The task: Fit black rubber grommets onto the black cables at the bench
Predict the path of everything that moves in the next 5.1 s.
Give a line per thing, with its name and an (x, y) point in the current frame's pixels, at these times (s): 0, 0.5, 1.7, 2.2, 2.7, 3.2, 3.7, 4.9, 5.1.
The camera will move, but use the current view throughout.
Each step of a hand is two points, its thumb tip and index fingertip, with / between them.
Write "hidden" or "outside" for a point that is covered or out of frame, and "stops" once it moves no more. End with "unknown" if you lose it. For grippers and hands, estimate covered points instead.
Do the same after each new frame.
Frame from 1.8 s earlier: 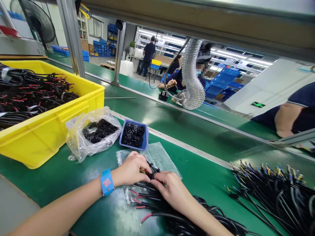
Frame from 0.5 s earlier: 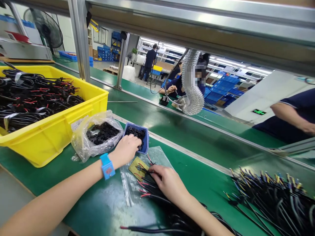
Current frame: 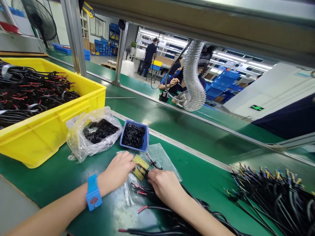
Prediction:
tied bundle of black cables: (182, 215) (176, 209) (194, 218) (193, 218) (188, 215) (185, 216) (189, 219) stops
black rubber grommet: (134, 168) (133, 163) (145, 169) (151, 171) (151, 172) hidden hidden hidden hidden
left hand: (131, 167)/(133, 171) (134, 166)/(137, 165) (142, 170)/(145, 171) (149, 173)/(152, 174) (149, 174)/(153, 173) (136, 143)/(135, 147) (134, 136)/(136, 140) (133, 168)/(138, 167) (130, 169)/(137, 167)
right hand: (153, 178)/(151, 182) (153, 170)/(153, 176) (153, 172)/(152, 180) (154, 172)/(156, 184) (154, 172)/(154, 182) (158, 169)/(160, 171) (153, 186)/(152, 191) (151, 174)/(151, 177) (151, 174)/(151, 177)

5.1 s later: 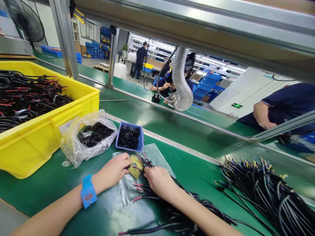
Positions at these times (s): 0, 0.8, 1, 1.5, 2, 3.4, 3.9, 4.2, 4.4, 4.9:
tied bundle of black cables: (182, 211) (181, 209) (182, 209) (182, 208) (182, 209) (178, 203) (180, 210) (182, 208) (183, 207) (183, 197)
black rubber grommet: (128, 167) (131, 158) (132, 160) (135, 163) (147, 171) hidden hidden hidden hidden hidden
black rubber grommet: hidden hidden hidden hidden hidden hidden hidden (130, 151) (124, 162) (124, 163)
left hand: (127, 170)/(134, 167) (133, 163)/(133, 160) (136, 163)/(133, 160) (138, 167)/(136, 163) (147, 171)/(149, 174) (128, 146)/(135, 143) (130, 140)/(134, 144) (128, 152)/(136, 151) (121, 164)/(128, 161) (122, 165)/(125, 161)
right hand: (147, 173)/(147, 176) (147, 172)/(148, 176) (147, 169)/(149, 173) (147, 172)/(148, 177) (149, 169)/(152, 180) (157, 161)/(159, 167) (153, 183)/(152, 190) (150, 176)/(149, 182) (150, 171)/(147, 171) (146, 172)/(143, 175)

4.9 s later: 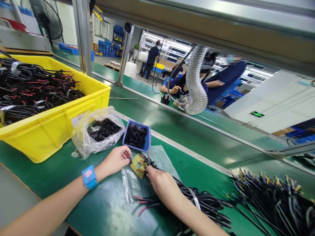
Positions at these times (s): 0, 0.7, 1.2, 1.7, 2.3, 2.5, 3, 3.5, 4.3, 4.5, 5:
tied bundle of black cables: (191, 205) (193, 205) (191, 204) (192, 205) (190, 203) (188, 198) (189, 199) (187, 201) (186, 197) stops
black rubber grommet: (130, 161) (127, 168) (126, 166) (134, 164) stops
left hand: (128, 162)/(131, 159) (126, 170)/(128, 169) (125, 171)/(128, 170) (131, 164)/(137, 166) (131, 163)/(133, 167) stops
right hand: (152, 173)/(149, 176) (154, 177)/(148, 177) (155, 176)/(155, 183) (155, 177)/(152, 181) (153, 173)/(149, 174) (153, 177)/(146, 178) (154, 177)/(147, 177) (153, 166)/(149, 166) (149, 185)/(147, 192) (151, 173)/(148, 177) (151, 170)/(147, 173)

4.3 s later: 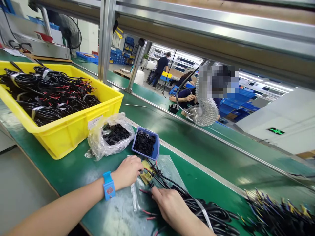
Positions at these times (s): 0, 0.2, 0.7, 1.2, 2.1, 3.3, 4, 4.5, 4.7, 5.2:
tied bundle of black cables: (197, 213) (197, 213) (198, 213) (200, 214) (198, 206) (172, 195) (210, 221) (212, 223) (213, 224) (200, 220)
black rubber grommet: (141, 171) (141, 171) (140, 170) (143, 167) (147, 165) (162, 186) (165, 182) (167, 181) hidden hidden
left hand: (139, 171)/(141, 174) (139, 171)/(141, 174) (139, 171)/(142, 174) (141, 170)/(145, 168) (149, 172)/(148, 166) (165, 188)/(163, 186) (165, 188)/(166, 183) (157, 186)/(163, 178) (148, 167)/(160, 162) (150, 144)/(150, 149)
right hand: (158, 195)/(155, 202) (159, 183)/(156, 186) (158, 179)/(155, 183) (158, 177)/(156, 181) (159, 176)/(160, 185) (166, 184)/(168, 195) (169, 186)/(164, 192) (170, 183)/(168, 193) (171, 184)/(170, 195) (179, 185)/(171, 187)

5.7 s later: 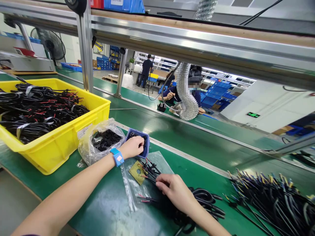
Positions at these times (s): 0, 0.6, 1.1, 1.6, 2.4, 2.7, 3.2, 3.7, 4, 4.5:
tied bundle of black cables: (187, 205) (186, 199) (187, 202) (190, 202) (196, 206) (198, 204) (197, 205) stops
black rubber grommet: hidden (126, 177) (121, 180) (135, 170) (137, 171) (139, 165) (142, 167) (142, 169) (149, 175) (152, 177)
left hand: (141, 147)/(143, 150) (128, 176)/(133, 180) (120, 182)/(125, 181) (134, 169)/(137, 173) (132, 171)/(136, 179) (139, 168)/(140, 166) (146, 170)/(142, 167) (144, 173)/(144, 170) (149, 176)/(150, 177) (152, 179)/(153, 177)
right hand: (158, 182)/(156, 189) (156, 185)/(147, 186) (155, 186)/(148, 186) (157, 176)/(152, 176) (158, 178)/(155, 177) (156, 179)/(151, 177) (157, 176)/(151, 173) (156, 177)/(150, 176) (156, 178)/(154, 187) (157, 179)/(158, 192)

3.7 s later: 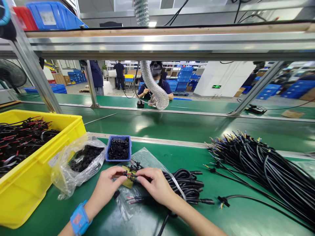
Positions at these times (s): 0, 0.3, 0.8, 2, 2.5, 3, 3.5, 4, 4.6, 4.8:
tied bundle of black cables: (175, 187) (175, 187) (174, 187) (172, 188) (163, 186) (171, 209) (170, 201) (172, 199) (171, 197) (171, 196)
black rubber grommet: (125, 174) (132, 176) (136, 177) hidden hidden hidden hidden hidden hidden hidden
black rubber grommet: (116, 194) (116, 194) (116, 194) (116, 194) (111, 194) (106, 195) (101, 195) hidden hidden hidden
left hand: (127, 177)/(127, 174) (132, 178)/(134, 178) (136, 179)/(136, 177) (111, 161)/(116, 160) (117, 196)/(118, 195) (106, 199)/(110, 193) (104, 201)/(105, 197) (103, 197)/(108, 197) (101, 197)/(107, 200) (104, 196)/(108, 199)
right hand: (137, 177)/(133, 178) (138, 177)/(138, 187) (139, 178)/(143, 190) (143, 169)/(142, 173) (142, 166)/(146, 169) (170, 199)/(171, 191) (151, 208)/(146, 209) (146, 205)/(146, 206) (146, 196)/(145, 200) (146, 194)/(144, 195)

